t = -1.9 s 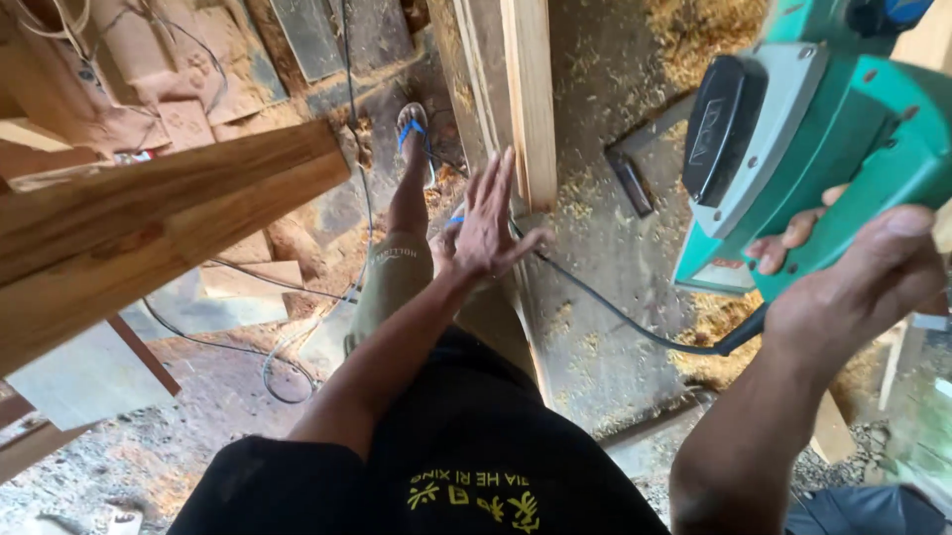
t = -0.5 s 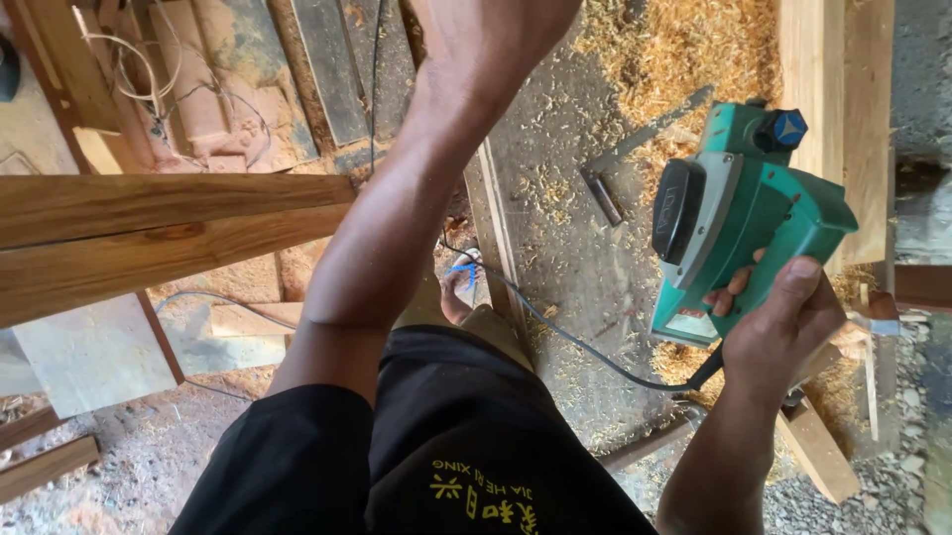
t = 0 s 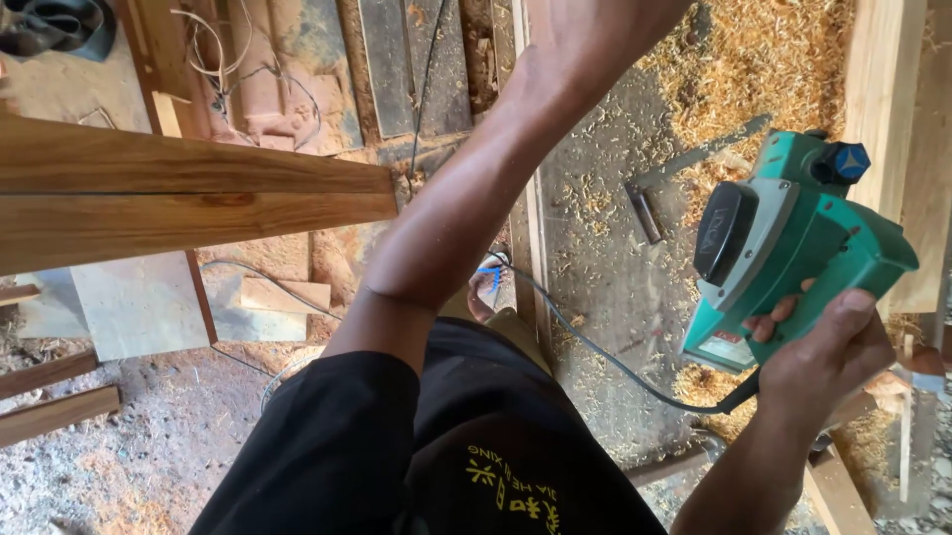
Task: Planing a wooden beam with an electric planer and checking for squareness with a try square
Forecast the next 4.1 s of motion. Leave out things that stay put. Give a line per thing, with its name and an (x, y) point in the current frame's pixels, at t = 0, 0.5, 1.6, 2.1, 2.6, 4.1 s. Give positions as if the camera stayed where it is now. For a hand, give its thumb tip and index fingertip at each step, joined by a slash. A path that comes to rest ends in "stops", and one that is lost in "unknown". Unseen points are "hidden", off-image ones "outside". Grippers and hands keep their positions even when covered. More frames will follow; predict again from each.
green electric planer: (788, 250) (768, 263) (624, 273) (583, 239) (580, 219) (579, 114)
right hand: (862, 286)/(796, 291) (832, 303)/(774, 301) (635, 312)/(619, 331) (591, 289)/(576, 304) (583, 272)/(568, 281) (585, 158)/(568, 173)

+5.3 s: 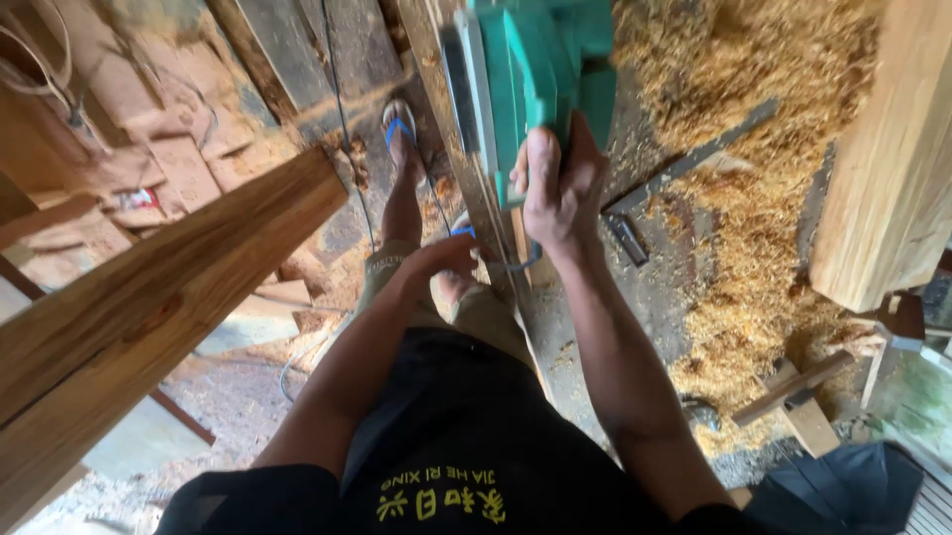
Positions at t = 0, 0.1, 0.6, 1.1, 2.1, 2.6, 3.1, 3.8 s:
green electric planer: (531, 71) (529, 72) outside outside outside outside outside hidden
left hand: (477, 268)/(493, 256) (467, 256)/(492, 250) (456, 218)/(486, 216) (463, 174)/(479, 179) outside outside outside outside
right hand: (544, 138)/(527, 157) (540, 123)/(528, 137) (544, 10)/(530, 44) outside outside outside outside unknown

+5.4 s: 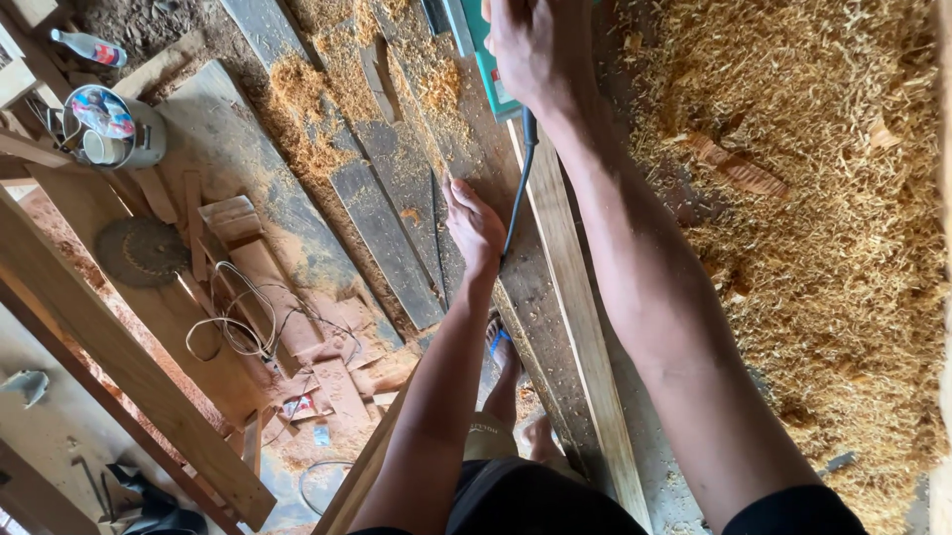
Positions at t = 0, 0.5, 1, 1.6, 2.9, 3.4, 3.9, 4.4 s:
green electric planer: (488, 30) (491, 35) (495, 43) (776, 525) outside outside stops
long narrow wooden beam: (567, 267) (567, 267) (567, 267) (567, 267) (567, 267) (547, 258) (603, 310) (614, 326)
metal try square: (837, 464) (837, 464) (837, 464) hidden (767, 466) outside (542, 307) (650, 145)
left hand: (453, 183)/(444, 169) (459, 181)/(453, 168) (459, 179)/(454, 166) (448, 156)/(447, 137) (732, 518)/(720, 485) outside (509, 398)/(509, 410) (558, 257)/(575, 252)

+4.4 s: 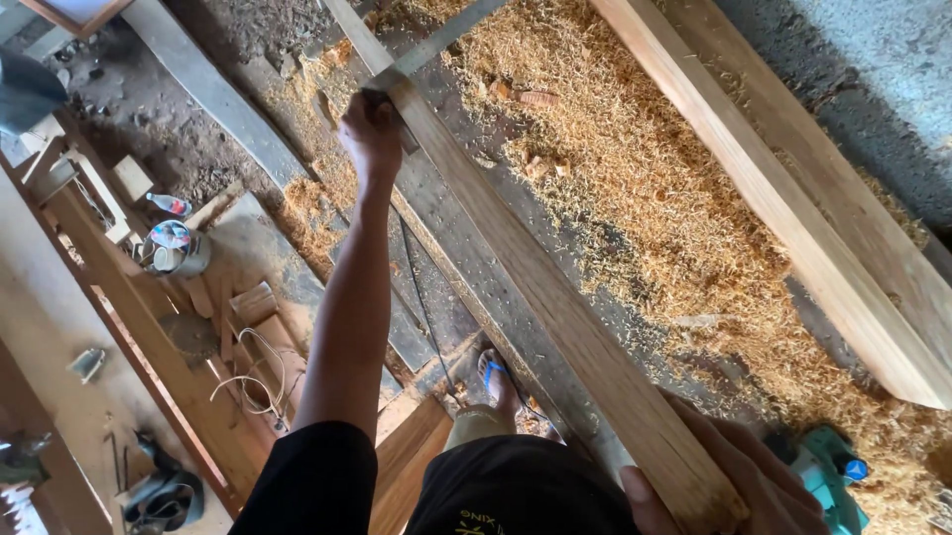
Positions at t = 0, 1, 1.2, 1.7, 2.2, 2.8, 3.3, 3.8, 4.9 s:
long narrow wooden beam: (498, 230) (481, 229) (479, 231) (472, 236) (466, 209) (436, 164) (425, 148) (446, 128) (455, 130)
metal try square: (416, 56) (395, 23) (394, 23) (411, 37) (449, 104) (516, 201) (590, 243) (357, 288) (318, 386)
left hand: (377, 108)/(381, 100) (356, 69)/(360, 61) (358, 70)/(361, 65) (370, 94)/(372, 91) (414, 172)/(418, 170) (505, 310)/(510, 311) (544, 386)/(554, 376) (396, 400)/(394, 398) (347, 475)/(340, 470)
right hand: (633, 464)/(672, 398) (841, 506)/(838, 447) (800, 498)/(797, 446) (612, 464)/(651, 370) (605, 458)/(661, 405) (607, 448)/(650, 403) (608, 460)/(651, 422) (571, 448)/(606, 404) (529, 448)/(569, 407)

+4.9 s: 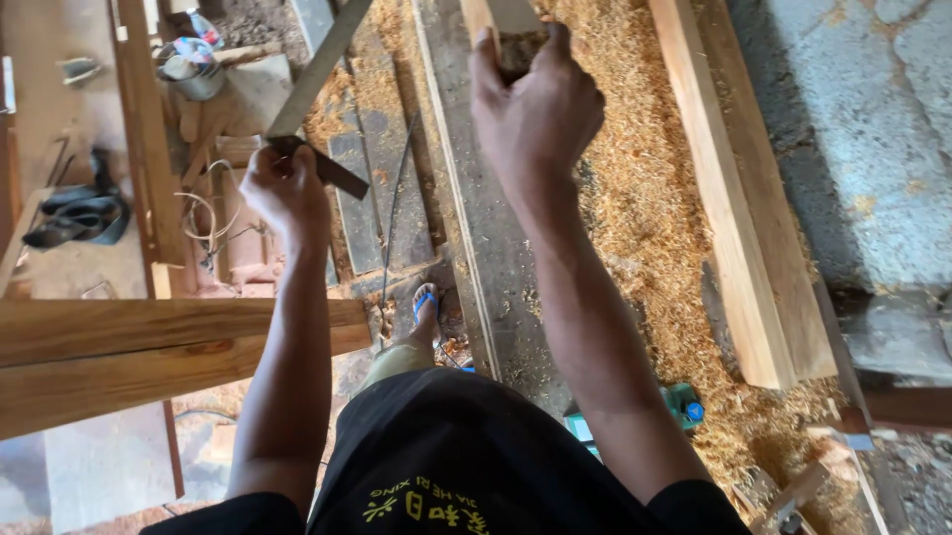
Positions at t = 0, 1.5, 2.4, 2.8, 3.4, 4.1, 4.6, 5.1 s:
green electric planer: (662, 416) (662, 416) (662, 416) (662, 416) (645, 411) (576, 244) (479, 35) outside
long narrow wooden beam: (503, 18) (473, 35) (466, 46) (477, 124) (481, 126) (463, 19) stops
metal try square: (308, 92) hidden hidden (561, 303) (561, 303) hidden hidden hidden
left hand: (301, 153)/(298, 144) (415, 83)/(454, 84) (429, 95)/(472, 90) (514, 254)/(478, 218) (507, 264)/(479, 232) (482, 354)/(476, 378) (391, 53)/(387, 66) outside
right hand: (488, 31)/(525, 38) (489, 112)/(500, 101) (522, 98)/(511, 135) (483, 301)/(503, 274) (687, 431)/(660, 427) (625, 229)/(598, 229) (490, 11)/(476, 36) outside

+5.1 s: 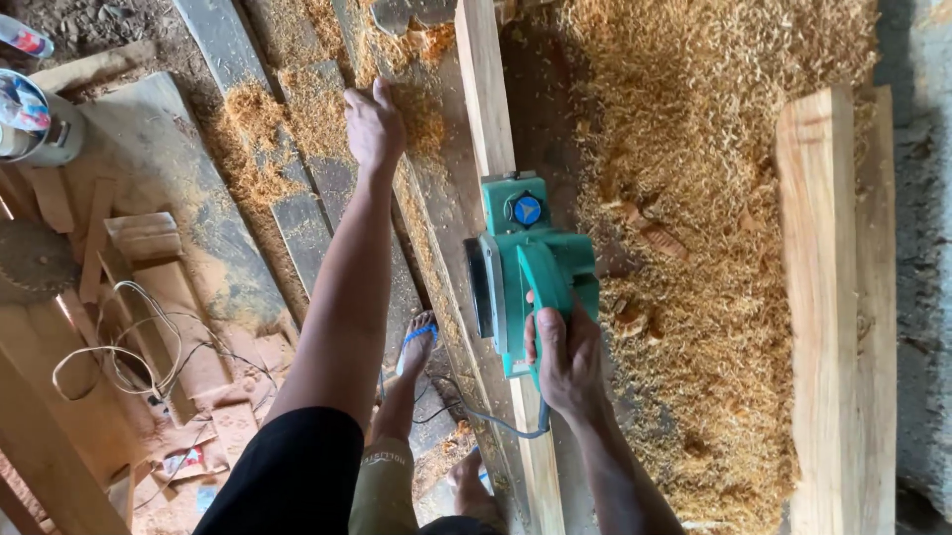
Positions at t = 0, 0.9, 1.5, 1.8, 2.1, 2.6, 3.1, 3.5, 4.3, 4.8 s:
green electric planer: (531, 275) outside outside outside outside outside (511, 249) (492, 178) outside outside
left hand: (376, 80)/(366, 97) (370, 66)/(362, 93) (369, 65)/(367, 94) (370, 65)/(368, 94) (370, 65)/(365, 93) (369, 61)/(365, 90) (366, 66)/(359, 92) (366, 66)/(341, 84) (366, 68)/(361, 94) (365, 68)/(364, 95)
right hand: (550, 311)/(525, 305) (526, 151)/(499, 162) (506, 41)/(484, 68) outside/(480, 35) outside/(476, 6) outside/(486, 9) (547, 333)/(527, 326) (536, 279)/(516, 279) (512, 104)/(488, 126) (500, 17)/(479, 52)

